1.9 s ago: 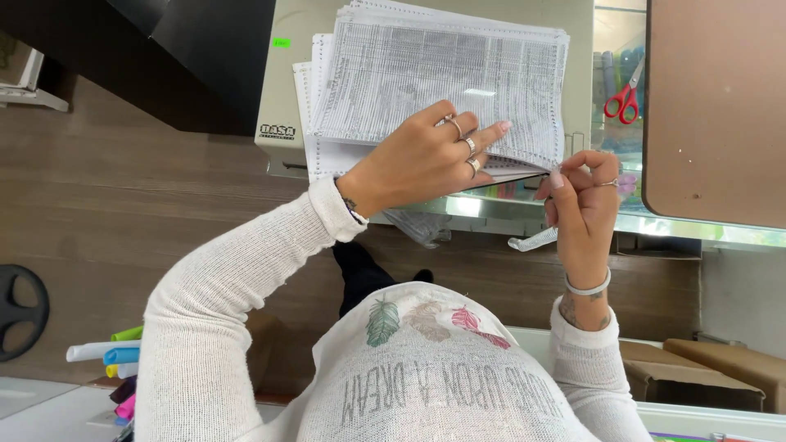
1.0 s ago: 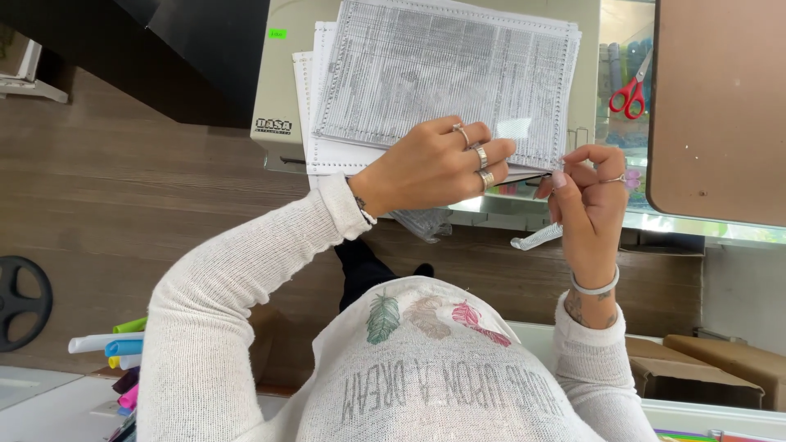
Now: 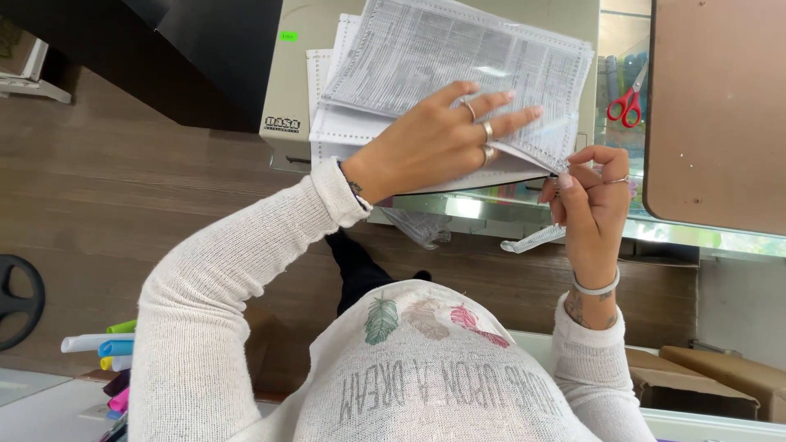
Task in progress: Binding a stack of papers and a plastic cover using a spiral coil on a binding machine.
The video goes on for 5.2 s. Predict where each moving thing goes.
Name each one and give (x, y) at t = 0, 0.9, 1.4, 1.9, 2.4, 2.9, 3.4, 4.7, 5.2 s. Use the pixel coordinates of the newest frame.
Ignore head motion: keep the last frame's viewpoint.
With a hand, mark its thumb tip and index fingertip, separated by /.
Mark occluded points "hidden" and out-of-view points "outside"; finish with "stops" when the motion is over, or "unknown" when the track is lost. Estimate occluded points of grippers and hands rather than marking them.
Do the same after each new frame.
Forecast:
stack of punched papers with clear plastic cover: (450, 93) (461, 85) (458, 81) (460, 82) (463, 86) (464, 82) stops
clear plastic spiral coil: (555, 231) (559, 228) (553, 228) (554, 230) (540, 245) (536, 241) (535, 247) (541, 235) (541, 234)
left hand: (499, 152)/(482, 150) (529, 165)/(526, 164) (531, 165)/(533, 159) (534, 166)/(529, 162) (530, 165)/(522, 166) (535, 181)/(518, 167) (509, 175)/(511, 160) (526, 159)/(516, 172) (527, 160)/(514, 175)
right hand: (568, 174)/(574, 165) (571, 173)/(581, 168) (570, 174)/(582, 168) (561, 181)/(584, 153) (553, 182)/(576, 168) (544, 182)/(574, 178) (542, 181)/(573, 176) (554, 181)/(576, 182) (550, 179)/(578, 181)

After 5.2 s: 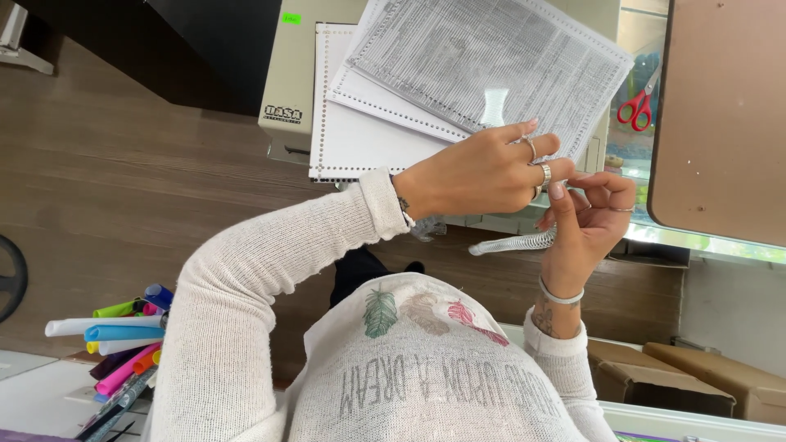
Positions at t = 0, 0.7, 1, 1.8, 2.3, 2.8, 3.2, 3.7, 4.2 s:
clear plastic spiral coil: (545, 238) (549, 237) (549, 238) (547, 242) (545, 244) (544, 220) (547, 218) (547, 219) (547, 232)
left hand: (536, 163)/(522, 178) (528, 164)/(514, 178) (526, 165)/(517, 180) (539, 169)/(539, 172) (533, 171)/(536, 165) (516, 158)/(516, 170) (529, 156)/(521, 166) (537, 162)/(514, 178) (540, 161)/(514, 181)
right hand: (558, 183)/(586, 186) (570, 183)/(590, 184) (568, 178)/(587, 178) (566, 184)/(587, 180) (558, 175)/(568, 158) (554, 168)/(565, 160) (559, 167)/(569, 158) (561, 168)/(574, 165) (567, 171)/(573, 166)

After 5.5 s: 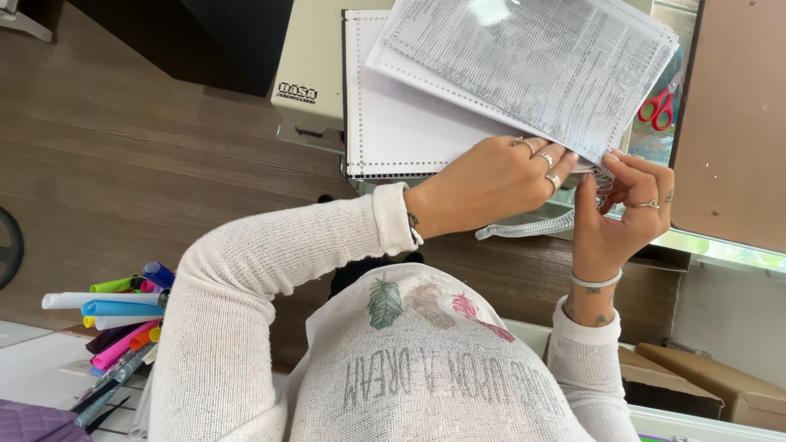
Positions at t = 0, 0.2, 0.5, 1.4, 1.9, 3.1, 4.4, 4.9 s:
left hand: (540, 169)/(563, 155) (534, 178)/(576, 177) (539, 176)/(576, 174) (538, 173)/(570, 171) (537, 177)/(568, 175) (518, 178)/(562, 173) (540, 169)/(557, 160) (540, 175)/(561, 163)

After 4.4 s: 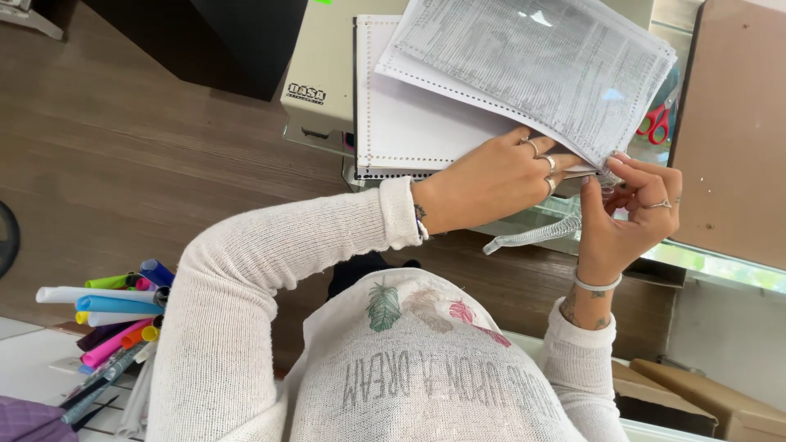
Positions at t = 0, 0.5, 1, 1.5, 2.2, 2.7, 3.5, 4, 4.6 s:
clear plastic spiral coil: (570, 225) (572, 219) (574, 224) (577, 221) stops
left hand: (541, 177)/(558, 169) (541, 182)/(562, 171) (541, 184)/(560, 172) (541, 177)/(572, 166) (545, 171)/(577, 165) (551, 164)/(574, 158) (553, 147)/(533, 172) (566, 139)/(549, 151) (552, 148)/(601, 138)
right hand: (595, 173)/(611, 167) (593, 169)/(609, 159) (591, 170)/(606, 162) (603, 169)/(610, 157) (606, 158)/(618, 153) (610, 152)/(616, 147) (601, 160)/(609, 153) (597, 164)/(602, 154) (595, 163)/(603, 158)

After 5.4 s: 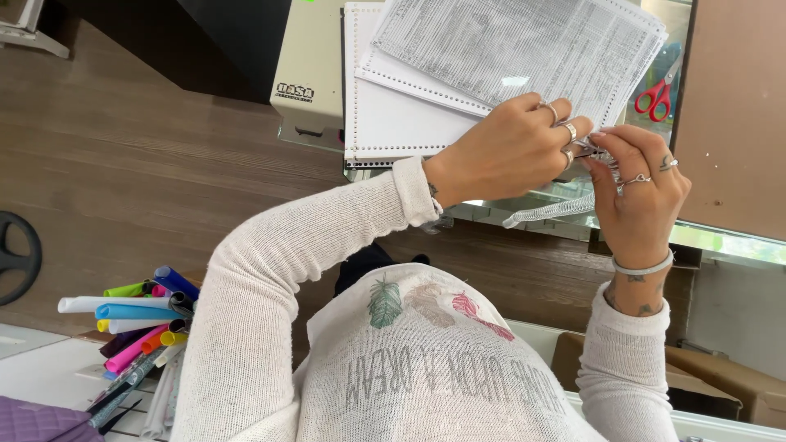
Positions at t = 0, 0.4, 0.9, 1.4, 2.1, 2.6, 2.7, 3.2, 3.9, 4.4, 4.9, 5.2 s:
stack of punched papers with clear plastic cover: (501, 59) (503, 57) (502, 57) (504, 61) (507, 57) (506, 73) (505, 72) (513, 97) (453, 153) (455, 168) (417, 141) (417, 148)
clear plastic spiral coil: (585, 204) (585, 204) (584, 215) (589, 208) (589, 204) (549, 227) (545, 242) (575, 233) (526, 279) (501, 302) (461, 265) (473, 271)
left hand: (563, 144)/(542, 154) (561, 139)/(538, 153) (539, 133)/(575, 131) (539, 130)/(572, 112) (539, 129)/(573, 114) (528, 188)/(559, 186) (515, 256)/(521, 241) (463, 165)/(480, 173) (422, 247)/(445, 251) (404, 248)/(398, 222) (345, 207)/(349, 188) (357, 218)/(351, 187)
right hand: (595, 143)/(596, 136) (596, 144)/(593, 139) (589, 154)/(591, 141) (585, 147)/(603, 144) (581, 147)/(602, 140) (553, 186)/(591, 178) (554, 185)/(576, 180) (550, 222)/(570, 208) (545, 273)/(568, 242) (525, 234)/(524, 203) (523, 204)/(508, 170) (521, 179)/(494, 153)

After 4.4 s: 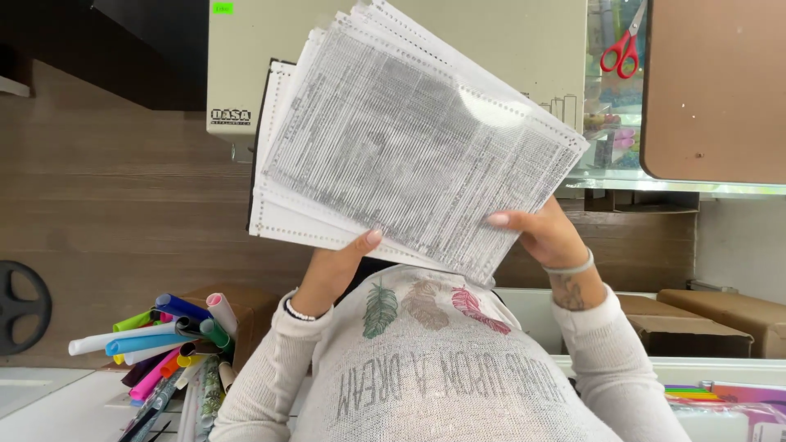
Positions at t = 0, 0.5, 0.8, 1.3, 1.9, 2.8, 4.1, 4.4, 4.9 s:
stack of punched papers with clear plastic cover: (415, 150) (373, 127) (374, 135) (373, 134) (342, 125) (374, 111) (382, 106) stops
clear plastic spiral coil: (481, 281) (440, 248) (452, 253) hidden hidden (462, 239) (469, 240) (473, 241) (470, 234)
left hand: (378, 241)/(371, 214) (317, 206)/(318, 185) (329, 216)/(318, 185) (343, 216)/(327, 177) (323, 202)/(305, 158) (382, 165)/(385, 160) (464, 199)/(465, 196) (465, 199)/(467, 190) (466, 186)/(462, 176)
right hand: (495, 210)/(490, 176) (488, 178)/(470, 144) (482, 152)/(453, 128) (480, 148)/(448, 130) (495, 173)/(499, 121) (459, 232)/(520, 179) (477, 212)/(476, 227) (485, 200)/(470, 227) (470, 216)/(472, 208)

